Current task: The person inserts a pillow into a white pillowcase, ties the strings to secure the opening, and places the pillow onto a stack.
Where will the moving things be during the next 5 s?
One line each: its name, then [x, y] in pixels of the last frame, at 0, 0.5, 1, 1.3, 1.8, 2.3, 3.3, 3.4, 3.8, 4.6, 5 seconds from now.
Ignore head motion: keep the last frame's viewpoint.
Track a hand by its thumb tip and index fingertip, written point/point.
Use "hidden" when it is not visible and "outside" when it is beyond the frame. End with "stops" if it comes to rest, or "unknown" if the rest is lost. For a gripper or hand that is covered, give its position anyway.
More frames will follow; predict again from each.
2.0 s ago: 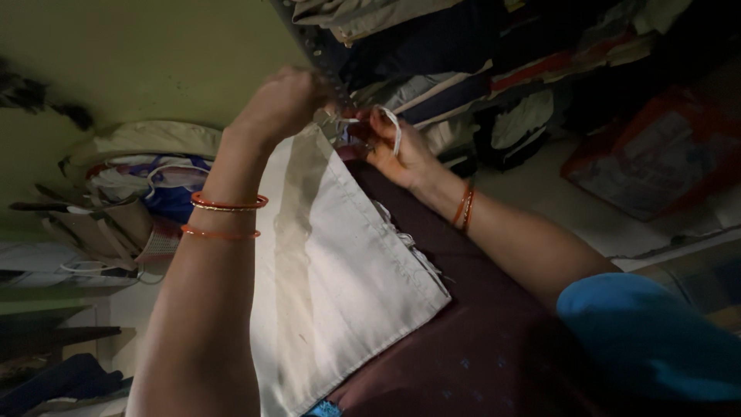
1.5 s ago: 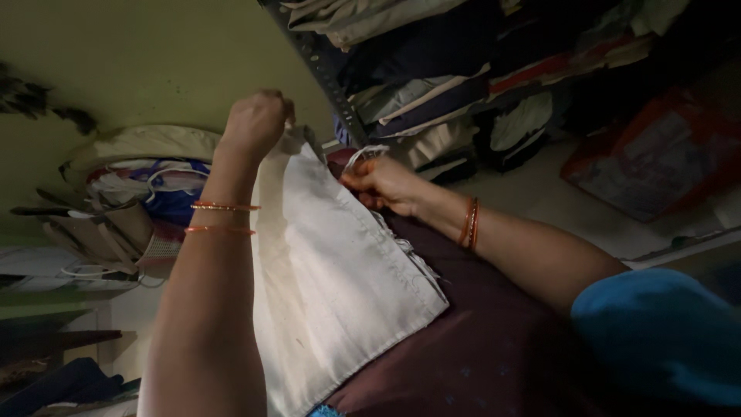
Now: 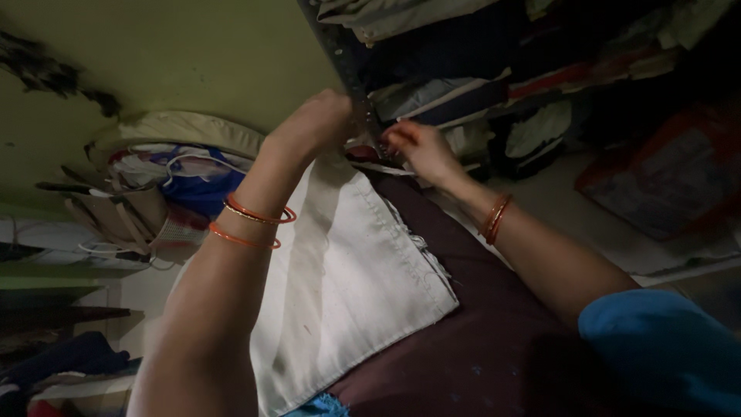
pillow in white pillowcase: [272, 295] [269, 289] [267, 291] [269, 287] [270, 286] [284, 287] [284, 290] [284, 291] [286, 294] [291, 291] [292, 293]
left hand: [353, 124]/[353, 121] [332, 130]/[332, 132] [321, 134]/[323, 138] [330, 127]/[330, 130] [333, 132]/[334, 135] [351, 129]/[348, 128] [352, 122]/[352, 136] [351, 122]/[352, 135] [347, 127]/[350, 135] [349, 135]/[353, 134] [349, 147]/[354, 136]
right hand: [393, 139]/[386, 139] [367, 168]/[354, 157] [368, 165]/[355, 157] [361, 177]/[360, 175] [361, 183]/[358, 181] [367, 162]/[362, 157] [370, 161]/[372, 162] [370, 161]/[370, 160] [366, 137]/[360, 144] [364, 136]/[355, 139] [367, 144]/[355, 140]

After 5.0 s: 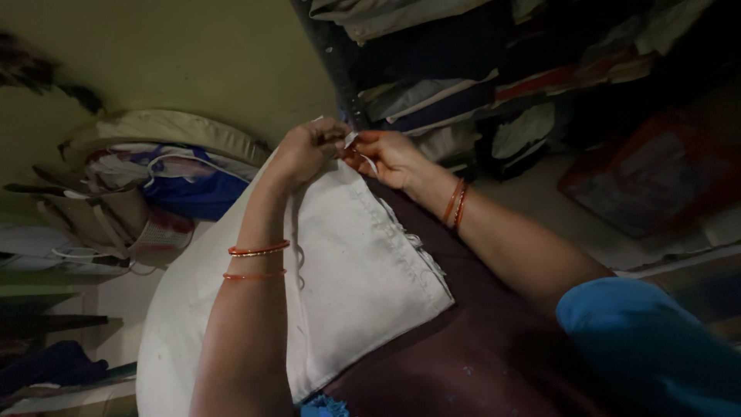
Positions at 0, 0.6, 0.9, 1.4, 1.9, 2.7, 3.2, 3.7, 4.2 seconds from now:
left hand: [341, 147]/[346, 136] [332, 146]/[341, 137] [336, 145]/[341, 136] [333, 140]/[329, 129] [334, 148]/[338, 135] [339, 151]/[329, 133] [334, 147]/[325, 142] stops
right hand: [358, 144]/[346, 140] [355, 151]/[344, 136] [352, 146]/[343, 135] [344, 145]/[337, 140] [345, 148]/[339, 135] [348, 145]/[345, 133] [347, 148]/[350, 136] [338, 152]/[340, 143] [341, 154]/[342, 150]

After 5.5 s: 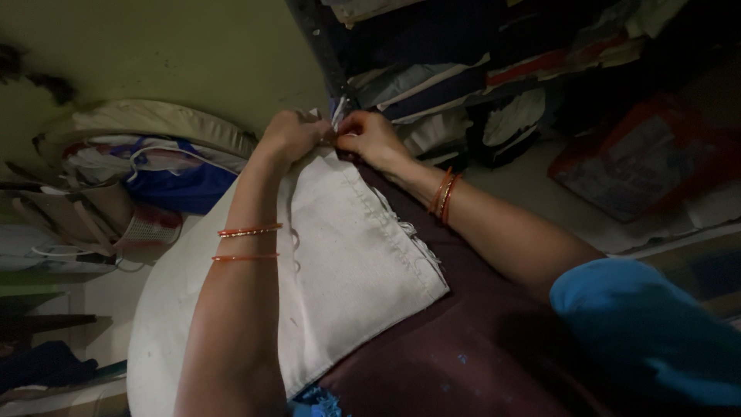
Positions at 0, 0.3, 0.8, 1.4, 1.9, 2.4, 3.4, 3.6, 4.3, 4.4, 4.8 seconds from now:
left hand: [327, 126]/[316, 132] [325, 121]/[319, 135] [323, 118]/[317, 132] [324, 125]/[323, 132] [319, 124]/[321, 130] [316, 123]/[318, 131] [327, 126]/[305, 130] [322, 127]/[307, 133] [323, 120]/[309, 121] [323, 119]/[309, 117] [263, 125]/[246, 112]
right hand: [336, 142]/[338, 131] [334, 142]/[336, 128] [349, 131]/[345, 118] [323, 147]/[339, 142] [335, 145]/[338, 135] [338, 147]/[344, 140] [326, 159]/[342, 152] [330, 154]/[339, 158] [339, 158]/[346, 165] [340, 161]/[345, 168] [374, 99]/[377, 106]

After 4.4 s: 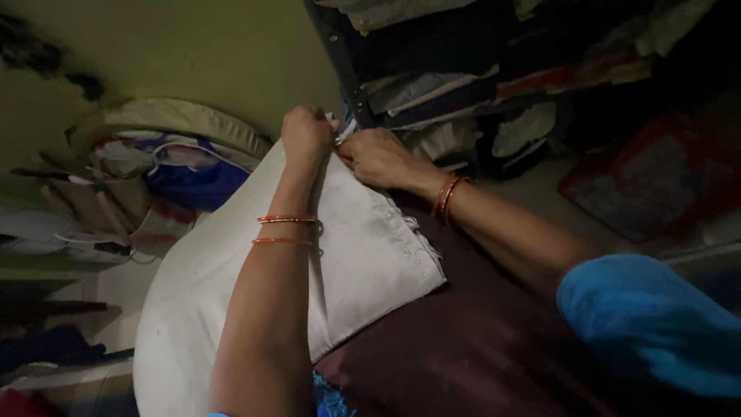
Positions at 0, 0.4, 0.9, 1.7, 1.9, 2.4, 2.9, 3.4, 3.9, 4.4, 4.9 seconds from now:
pillow in white pillowcase: [278, 287] [275, 288] [269, 265] [263, 267] [266, 277] [220, 322] [245, 278] [241, 275] [264, 264] [169, 340] [194, 416]
left hand: [335, 121]/[322, 119] [279, 122]/[264, 110] [409, 221]/[403, 210] [351, 166]/[355, 147] [402, 221]/[392, 193] [342, 337]/[358, 318] [199, 300]/[189, 270] [162, 293]/[162, 281] [160, 328]/[183, 330] outside outside
right hand: [349, 160]/[353, 167] [385, 104]/[388, 112] [315, 118]/[329, 116] [327, 104]/[339, 106] [322, 83]/[331, 81] [168, 228]/[168, 209] [211, 179]/[240, 174] [177, 266]/[166, 249] [194, 171]/[238, 181] [90, 221]/[141, 217] [75, 406]/[93, 382]

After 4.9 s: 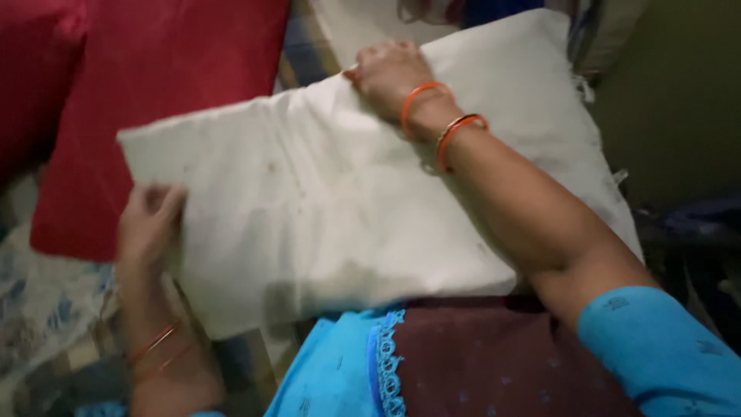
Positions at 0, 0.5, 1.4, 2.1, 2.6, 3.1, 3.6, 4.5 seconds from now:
pillow in white pillowcase: [365, 197] [358, 190] [351, 188] [353, 213] [356, 213] [330, 208] [312, 211] [303, 228]
left hand: [165, 185]/[160, 190] [294, 97]/[283, 84] [283, 91]/[282, 91] [283, 218]/[295, 208] [225, 292]/[245, 287] [165, 240]/[140, 240] [156, 238]/[144, 244] [166, 244]/[154, 246]
right hand: [346, 67]/[364, 68] [344, 137]/[344, 109] [533, 32]/[545, 55] [439, 117]/[448, 97] [534, 76]/[572, 78] [540, 66]/[562, 98] [527, 66]/[552, 88] [532, 83]/[542, 82]

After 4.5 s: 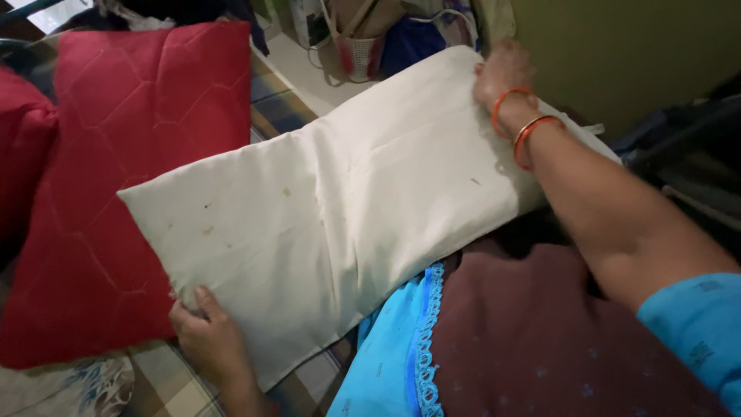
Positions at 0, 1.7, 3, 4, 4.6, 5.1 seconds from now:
pillow in white pillowcase: [347, 211] [334, 204] [358, 165] [248, 77] [277, 177] [299, 179]
left hand: [198, 288]/[180, 300] [218, 272]/[166, 276] [317, 133]/[281, 158] [246, 258]/[204, 266] [249, 236]/[227, 298] [314, 235]/[285, 279]
right hand: [476, 71]/[482, 69] [327, 100]/[346, 105] [354, 90]/[359, 97] outside [201, 131]/[188, 120] [195, 144]/[208, 133]

